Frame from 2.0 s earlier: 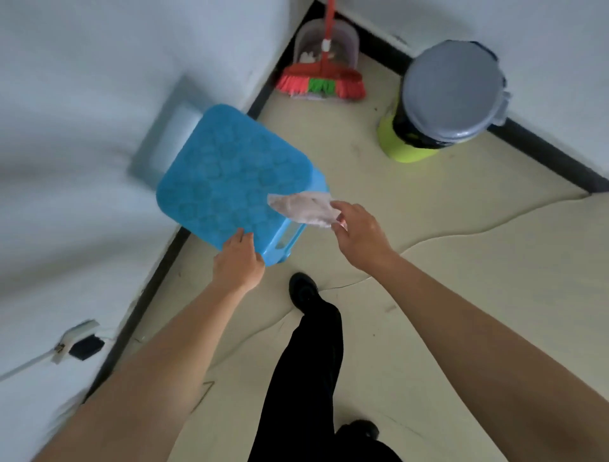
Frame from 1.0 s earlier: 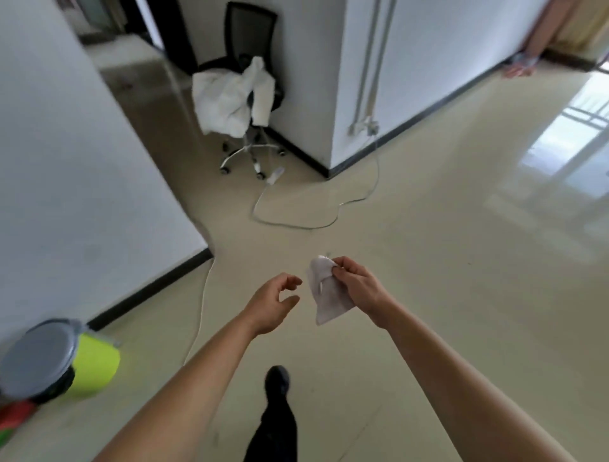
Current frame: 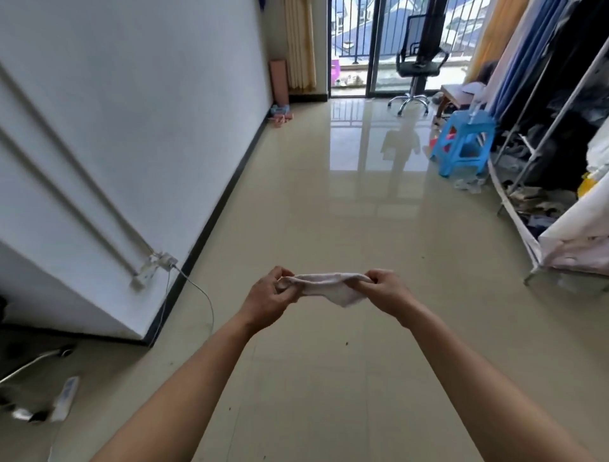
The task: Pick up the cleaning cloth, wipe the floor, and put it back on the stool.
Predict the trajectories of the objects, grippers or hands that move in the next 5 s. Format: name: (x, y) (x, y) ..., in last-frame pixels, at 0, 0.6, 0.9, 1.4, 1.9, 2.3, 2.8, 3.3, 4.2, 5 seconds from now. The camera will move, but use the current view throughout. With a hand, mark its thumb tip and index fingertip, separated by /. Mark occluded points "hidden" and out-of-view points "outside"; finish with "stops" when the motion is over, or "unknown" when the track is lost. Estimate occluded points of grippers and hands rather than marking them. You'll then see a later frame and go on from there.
white cleaning cloth: (328, 287) (315, 171) (337, 140) (328, 117) (310, 109) (308, 107) (304, 148) (306, 173) (302, 175) (281, 180)
left hand: (301, 285)/(296, 283) (296, 160)/(297, 170) (322, 136)/(320, 141) (319, 110)/(322, 114) (291, 105)/(294, 107) (285, 110)/(286, 113) (294, 156)/(289, 160) (290, 199)/(285, 200) (285, 198)/(282, 198) (285, 195)/(282, 195)
right hand: (347, 279)/(364, 292) (324, 166)/(332, 163) (347, 139)/(348, 134) (331, 118)/(326, 120) (312, 109)/(310, 108) (309, 106)/(309, 109) (305, 148)/(308, 146) (308, 174)/(307, 174) (303, 180)/(301, 177) (284, 182)/(279, 181)

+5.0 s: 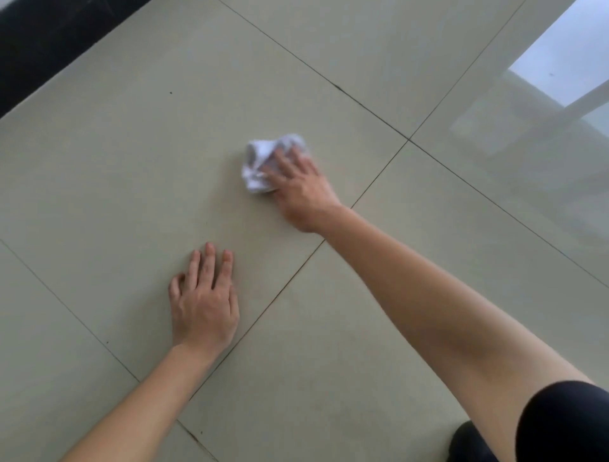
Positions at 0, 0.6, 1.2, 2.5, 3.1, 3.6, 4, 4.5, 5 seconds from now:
white cleaning cloth: (272, 162) (303, 163) (195, 358) outside outside outside outside outside outside
left hand: (228, 285)/(223, 257) (226, 286)/(223, 256) outside outside outside outside outside outside outside
right hand: (279, 186)/(262, 162) (302, 201)/(296, 167) (225, 392)/(189, 366) outside outside outside outside outside outside

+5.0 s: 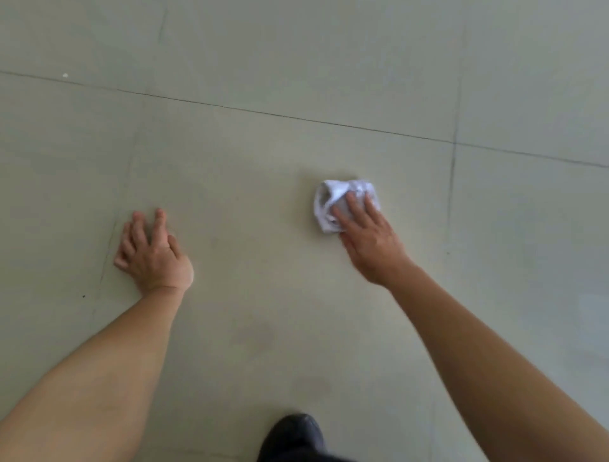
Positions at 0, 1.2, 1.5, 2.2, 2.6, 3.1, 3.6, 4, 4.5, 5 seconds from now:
white cleaning cloth: (344, 203) (367, 346) (511, 303) (397, 312) (338, 313) (297, 245) (271, 198) (155, 274) (96, 344) (238, 287)
left hand: (170, 240)/(161, 217) (302, 364)/(304, 324) (348, 389)/(350, 360) (262, 392)/(259, 343) (184, 331)/(176, 297) (110, 319)/(110, 297) (109, 327)/(112, 296) (88, 325)/(103, 296) (29, 347)/(54, 302) (71, 357)/(93, 317)
right hand: (346, 229)/(338, 207) (385, 377)/(363, 345) (485, 328)/(502, 295) (383, 343)/(386, 305) (299, 336)/(324, 307) (277, 262)/(290, 237) (264, 219)/(263, 194) (168, 300)/(155, 286) (119, 370)/(109, 353) (243, 318)/(229, 290)

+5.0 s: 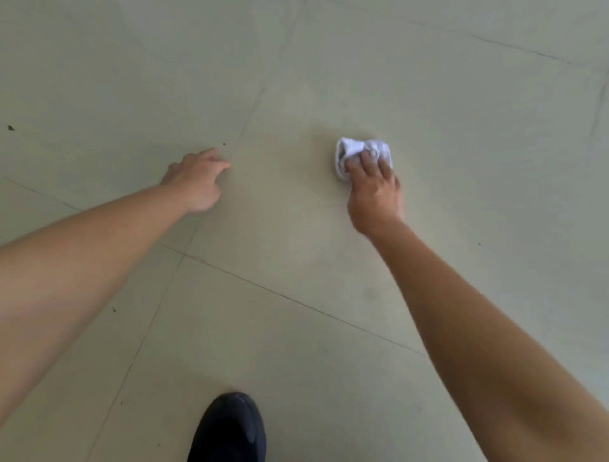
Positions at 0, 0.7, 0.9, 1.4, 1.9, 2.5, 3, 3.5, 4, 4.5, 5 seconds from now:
white cleaning cloth: (363, 158) (531, 272) (441, 297) outside (566, 332) outside outside outside outside outside outside
left hand: (208, 184)/(228, 163) (326, 250)/(348, 226) (317, 248)/(348, 226) (429, 273)/(456, 260) (466, 286)/(504, 283) (517, 319)/(541, 298) outside outside outside outside outside
right hand: (361, 188)/(349, 166) (508, 302)/(507, 266) (425, 341)/(417, 296) outside (556, 375)/(541, 328) outside outside outside outside outside outside

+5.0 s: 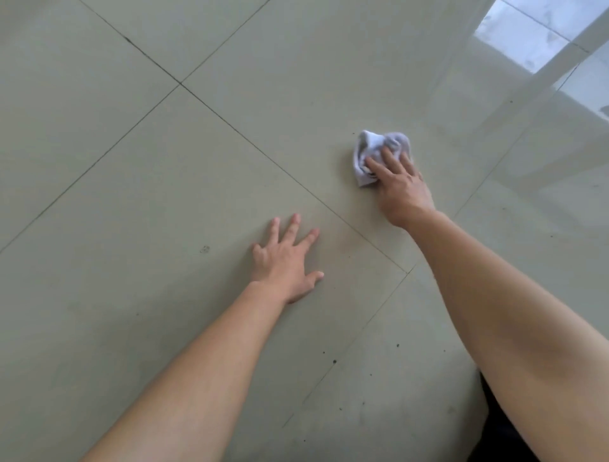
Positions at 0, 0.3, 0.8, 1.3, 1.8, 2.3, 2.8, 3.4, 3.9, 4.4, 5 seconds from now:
white cleaning cloth: (380, 156) (294, 224) (351, 128) (148, 194) (364, 140) (250, 307) (213, 293) (340, 198) (287, 368) hidden hidden
left hand: (323, 271)/(315, 226) (212, 276)/(211, 265) (155, 293)/(150, 269) (157, 302)/(155, 280) (158, 300)/(156, 279) (155, 301)/(153, 274) (142, 304)/(149, 273) (155, 301)/(151, 273) (201, 436)/(206, 406) unknown
right hand: (382, 181)/(367, 156) (296, 256)/(281, 228) (343, 158)/(344, 130) (164, 214)/(145, 198) (354, 174)/(361, 143) (275, 320)/(250, 310) (222, 324)/(205, 300) (331, 226)/(332, 201) (294, 388)/(298, 381) unknown

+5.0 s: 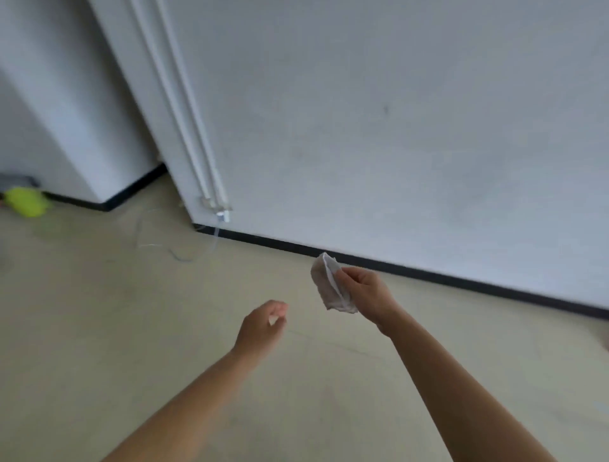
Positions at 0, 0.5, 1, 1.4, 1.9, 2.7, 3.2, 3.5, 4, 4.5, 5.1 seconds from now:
white cleaning cloth: (332, 283) outside outside outside outside outside outside outside outside outside outside
left hand: (282, 317)/(290, 309) outside outside outside outside outside outside outside outside outside outside
right hand: (335, 269)/(331, 286) outside outside outside outside outside outside outside outside outside outside

